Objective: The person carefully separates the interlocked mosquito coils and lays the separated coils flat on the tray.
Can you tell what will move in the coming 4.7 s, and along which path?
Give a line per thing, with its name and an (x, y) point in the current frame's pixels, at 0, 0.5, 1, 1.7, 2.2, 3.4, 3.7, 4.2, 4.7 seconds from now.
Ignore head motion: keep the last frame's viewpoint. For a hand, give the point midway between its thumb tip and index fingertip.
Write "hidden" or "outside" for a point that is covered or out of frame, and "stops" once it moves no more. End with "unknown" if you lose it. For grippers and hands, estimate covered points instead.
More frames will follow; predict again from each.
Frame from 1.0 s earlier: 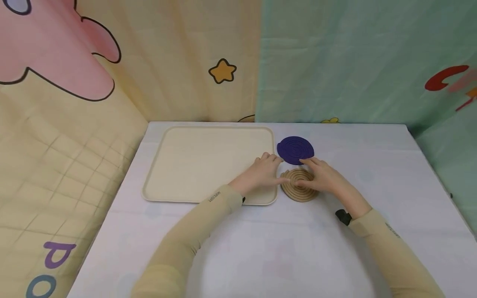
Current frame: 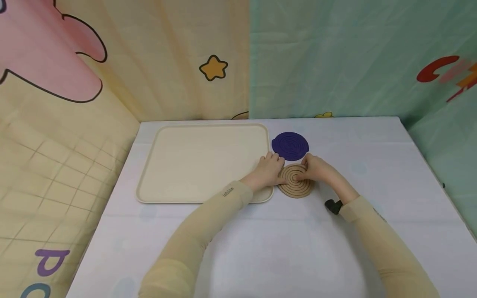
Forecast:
small tan mosquito coil: (295, 181) (295, 180) (289, 164) (263, 152) (263, 169) (252, 167) (245, 162) (252, 170) (248, 169)
large tan mosquito coil: (296, 181) (295, 180) (289, 164) (263, 152) (264, 169) (255, 167) (248, 161) (255, 170) (251, 169)
left hand: (285, 174) (286, 174) (282, 153) (259, 147) (261, 165) (252, 162) (245, 159) (251, 165) (247, 163)
right hand: (298, 172) (295, 172) (289, 157) (267, 150) (266, 148) (265, 160) (262, 163) (259, 164) (258, 166)

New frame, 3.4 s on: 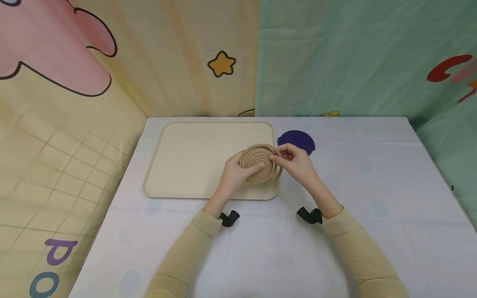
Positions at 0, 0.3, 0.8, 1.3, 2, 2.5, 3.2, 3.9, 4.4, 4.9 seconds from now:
small tan mosquito coil: (259, 163) (252, 158) (258, 167) (255, 165) (260, 172) (251, 162) (250, 162) (253, 180) stops
large tan mosquito coil: (262, 163) (255, 157) (261, 167) (258, 165) (262, 172) (254, 160) (253, 160) (257, 179) stops
left hand: (259, 159) (251, 155) (257, 162) (254, 159) (258, 166) (248, 157) (248, 158) (245, 159) (245, 159) (250, 159)
right hand: (272, 157) (268, 160) (266, 160) (265, 162) (260, 159) (260, 165) (258, 169) (267, 182) (264, 176) (269, 176)

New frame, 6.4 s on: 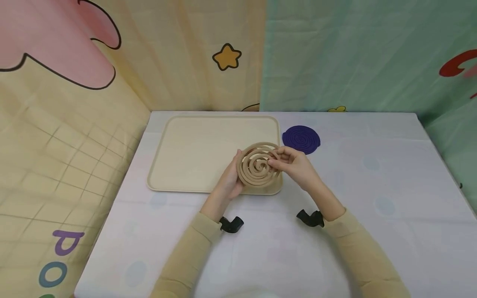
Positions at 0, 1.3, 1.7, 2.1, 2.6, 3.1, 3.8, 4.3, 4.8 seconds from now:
small tan mosquito coil: (256, 167) (252, 159) (242, 156) (233, 160) (219, 165) (215, 172) stops
large tan mosquito coil: (260, 164) (261, 160) (271, 159) (278, 160) (273, 164) (264, 169) (263, 170) (260, 170) (259, 172)
left hand: (247, 150) (236, 150) (227, 151) (216, 153) (205, 154) (206, 159) (211, 164) (217, 173) (215, 171)
right hand: (269, 160) (272, 155) (279, 152) (283, 148) (276, 152) (264, 157) (264, 157) (262, 157) (265, 162)

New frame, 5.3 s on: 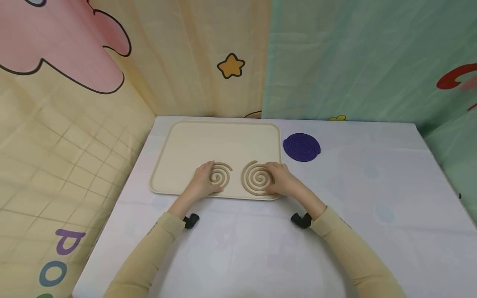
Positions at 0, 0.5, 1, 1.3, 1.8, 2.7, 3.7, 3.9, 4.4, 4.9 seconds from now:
purple mosquito coil: (302, 147) (302, 147) (302, 147) (302, 147) (302, 147) (304, 148) (285, 139) (281, 140) (277, 161) (264, 152)
purple mosquito coil: (302, 147) (302, 147) (302, 147) (302, 147) (302, 147) (304, 148) (286, 139) (282, 140) (277, 161) (265, 152)
left hand: (216, 175) (216, 175) (212, 165) (229, 149) (291, 150) (292, 143) (278, 133) (275, 135) (272, 157) (258, 146)
right hand: (263, 179) (263, 178) (272, 166) (297, 144) (311, 138) (317, 144) (291, 141) (285, 143) (290, 142) (284, 155)

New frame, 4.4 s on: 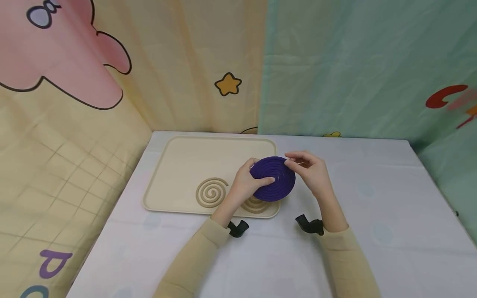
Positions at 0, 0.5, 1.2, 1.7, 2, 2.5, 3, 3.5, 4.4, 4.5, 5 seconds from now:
purple mosquito coil: (272, 178) (260, 169) (267, 179) (260, 174) (268, 187) (264, 174) (267, 187) (266, 175) (262, 172) stops
purple mosquito coil: (273, 178) (261, 169) (270, 180) (263, 174) (271, 187) (267, 174) (270, 187) (269, 175) (265, 171) stops
left hand: (268, 173) (254, 162) (264, 171) (258, 170) (267, 183) (260, 171) (266, 182) (261, 173) (257, 169) stops
right hand: (286, 158) (280, 172) (281, 169) (277, 170) (276, 176) (277, 170) (273, 178) (277, 169) (271, 172) stops

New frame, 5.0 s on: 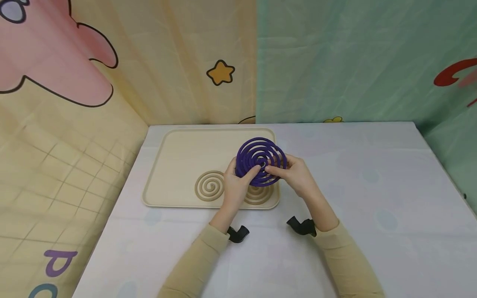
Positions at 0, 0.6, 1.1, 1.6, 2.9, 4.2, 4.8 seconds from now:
purple mosquito coil: (260, 162) (255, 179) (254, 172) (256, 184) (252, 167) (237, 165) (231, 162)
purple mosquito coil: (263, 161) (261, 180) (260, 172) (261, 182) (262, 162) (269, 161) (274, 156)
left hand: (254, 161) (244, 164) (242, 157) (246, 166) (237, 159) (221, 156) (217, 152)
right hand: (266, 164) (267, 183) (266, 169) (267, 179) (269, 161) (276, 155) (278, 148)

